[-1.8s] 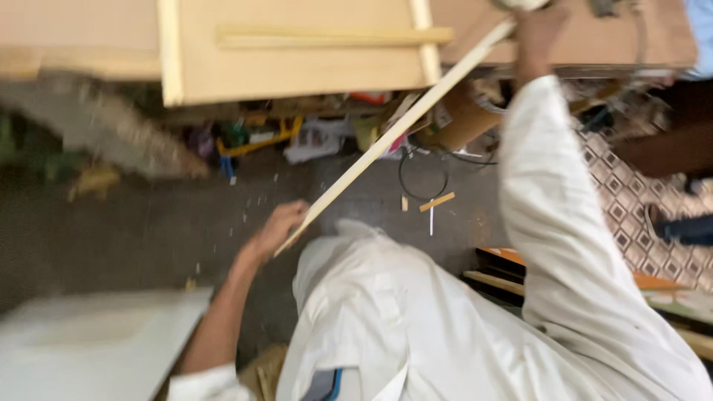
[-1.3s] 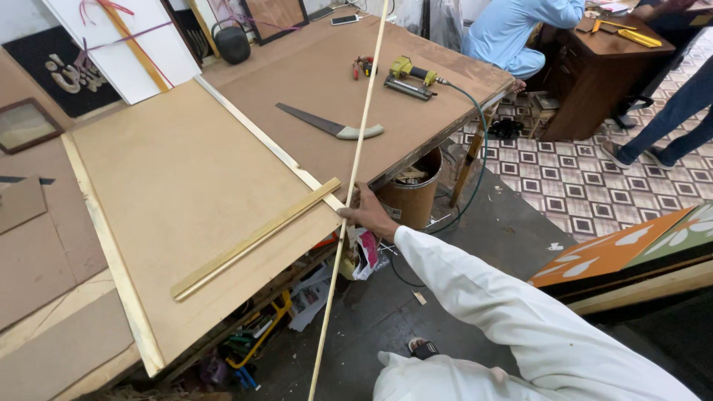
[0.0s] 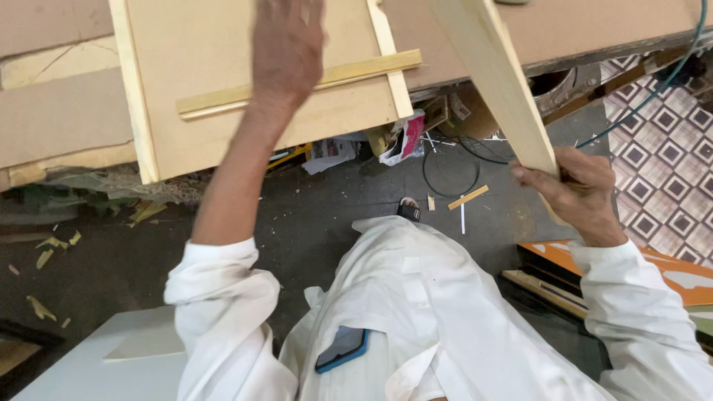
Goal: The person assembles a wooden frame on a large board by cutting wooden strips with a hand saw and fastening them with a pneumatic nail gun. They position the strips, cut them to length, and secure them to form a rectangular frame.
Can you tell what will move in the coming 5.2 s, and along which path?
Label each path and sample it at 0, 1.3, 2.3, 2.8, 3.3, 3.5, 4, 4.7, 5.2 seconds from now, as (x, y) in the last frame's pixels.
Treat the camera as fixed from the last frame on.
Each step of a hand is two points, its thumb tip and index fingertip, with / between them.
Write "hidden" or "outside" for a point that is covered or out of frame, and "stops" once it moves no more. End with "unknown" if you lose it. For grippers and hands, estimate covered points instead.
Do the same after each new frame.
long pale wooden strip: (485, 56) outside (480, 6) outside outside outside (459, 61) (517, 72) (500, 75)
yellowish wooden strip: (317, 79) (465, 27) (453, 37) (378, 31) (271, 23) (284, 28) (272, 126) (275, 134) (283, 135)
short pale wooden strip: (239, 107) (239, 107) (239, 107) (239, 107) (220, 66) outside (228, 8) stops
right hand: (518, 171)/(526, 158) outside (459, 38)/outside (440, 49)/(466, 3) (336, 55)/(326, 42) (344, 87)/(338, 82) (463, 37)/(458, 5) (432, 115)/(421, 81) (431, 107)/(408, 92)

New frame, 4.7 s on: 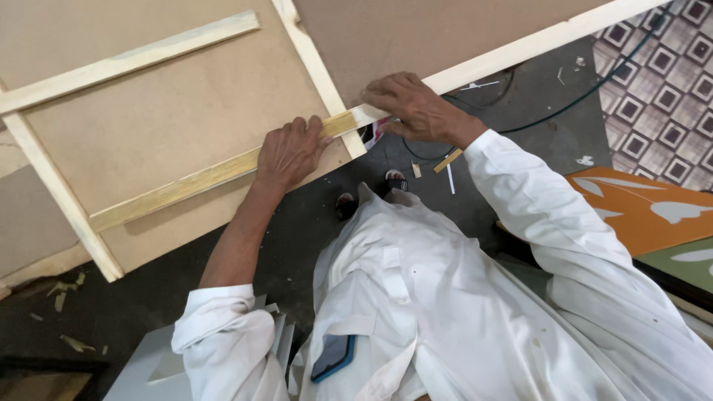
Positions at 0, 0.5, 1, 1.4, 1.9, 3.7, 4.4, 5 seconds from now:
long pale wooden strip: (468, 70) (449, 78) (456, 72) (444, 77) (447, 68) hidden (451, 83) (414, 104)
yellowish wooden strip: (228, 170) (233, 170) (244, 173) (240, 171) (234, 173) hidden (240, 180) (249, 181)
short pale wooden strip: (128, 61) (128, 61) (128, 61) (128, 61) (105, 56) hidden (220, 70) (220, 70)
hand saw with pale handle: hidden hidden hidden outside outside outside outside (391, 165)
right hand: (384, 130)/(365, 99) (382, 121)/(353, 114) (387, 122)/(356, 114) outside (224, 34)/(195, 9) unknown

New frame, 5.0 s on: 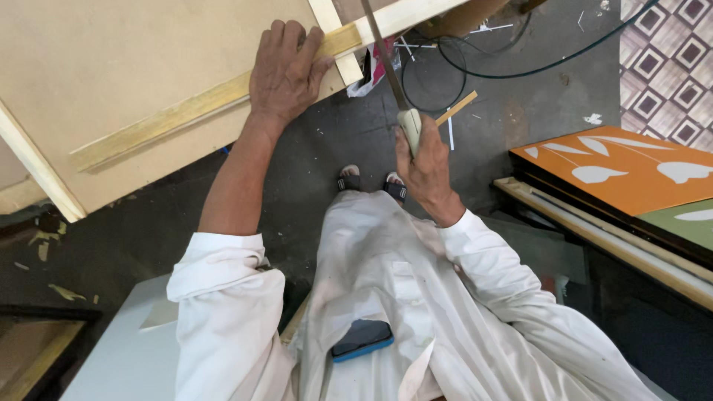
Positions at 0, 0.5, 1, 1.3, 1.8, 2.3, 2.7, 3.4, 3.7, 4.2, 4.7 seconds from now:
long pale wooden strip: (423, 8) (394, 20) (422, 2) outside outside outside outside outside outside outside outside
yellowish wooden strip: (221, 98) (219, 96) (215, 96) (210, 97) (206, 98) stops
hand saw with pale handle: (392, 78) (388, 102) (381, 89) (361, 31) (396, 134) (352, 3) (372, 57) (363, 37) (362, 29) (395, 108) (359, 17)
right hand: (402, 128)/(417, 112) (403, 162)/(417, 150) (394, 149)/(411, 145) (390, 133)/(405, 128) (404, 176)/(418, 168) (391, 129)/(405, 126) (393, 140)/(404, 134) (386, 129)/(399, 123) (389, 131)/(400, 123) (401, 150)/(415, 142) (392, 127)/(405, 121)

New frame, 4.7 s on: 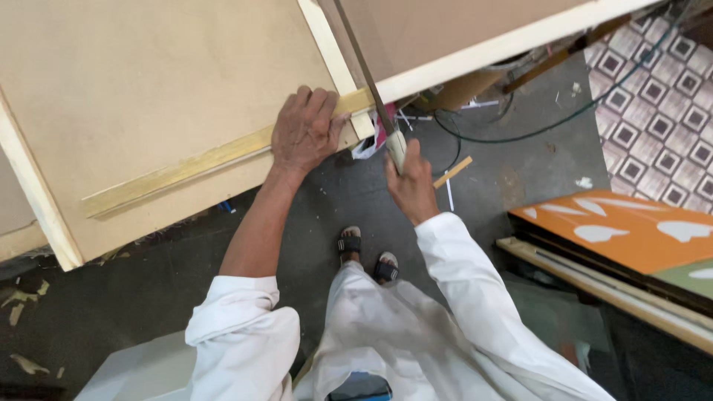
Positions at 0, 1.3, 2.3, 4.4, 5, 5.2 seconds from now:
long pale wooden strip: (468, 58) (599, 80) hidden (676, 11) outside (525, 89)
yellowish wooden strip: (232, 151) (231, 144) (259, 138) (284, 110) stops
hand saw with pale handle: (371, 87) outside outside stops
short whitish wooden strip: hidden (249, 142) (298, 128) hidden (290, 121) (290, 121)
left hand: (347, 119)/(336, 101) (340, 114)/(327, 82) (275, 144)/(264, 122) (546, 198)/(559, 116) unknown
right hand: (401, 180)/(413, 174) (408, 65)/(433, 45) unknown

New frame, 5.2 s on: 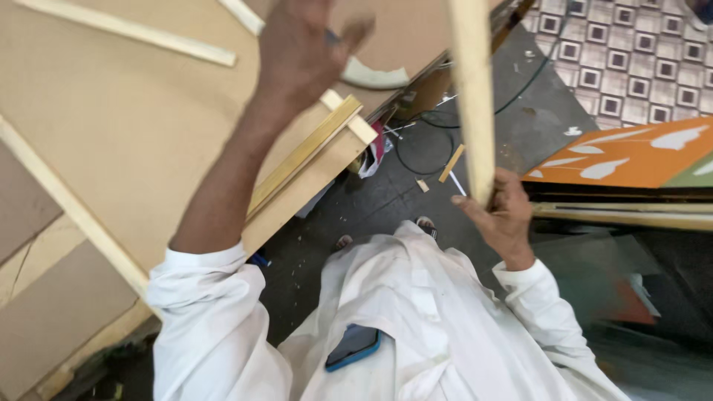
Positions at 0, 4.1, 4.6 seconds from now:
long pale wooden strip: (474, 78) hidden (360, 106)
hand saw with pale handle: (348, 65) outside (470, 82)
short whitish wooden strip: (299, 170) hidden (258, 197)
right hand: (456, 202)/(480, 173) (422, 33)/(433, 18) (453, 125)/(457, 117)

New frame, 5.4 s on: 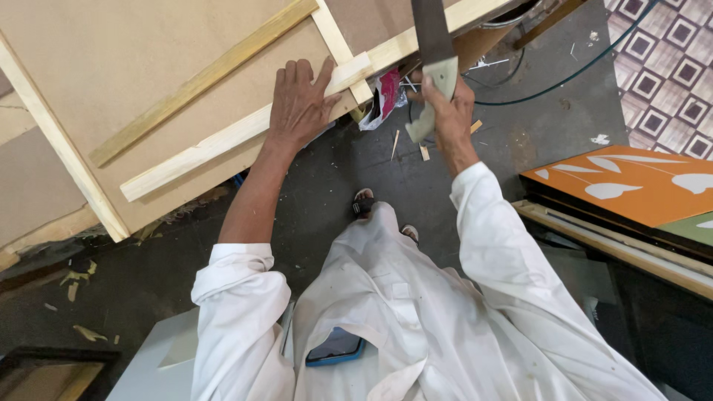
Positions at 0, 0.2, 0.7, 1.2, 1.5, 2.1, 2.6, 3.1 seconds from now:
hand saw with pale handle: (433, 33) (413, 75) (396, 112) (370, 57) (378, 72) (417, 153) (363, 36) (414, 145)
left hand: (339, 98)/(327, 68) (337, 95)/(335, 63) (351, 85)/(333, 68) (353, 86)/(333, 69) stops
right hand: (423, 84)/(423, 75) (417, 128)/(434, 110) (414, 169)/(427, 158) (394, 127)/(407, 116) (407, 148)/(419, 136) (414, 163)/(424, 149) (402, 139)/(414, 130) (423, 180)/(433, 167)

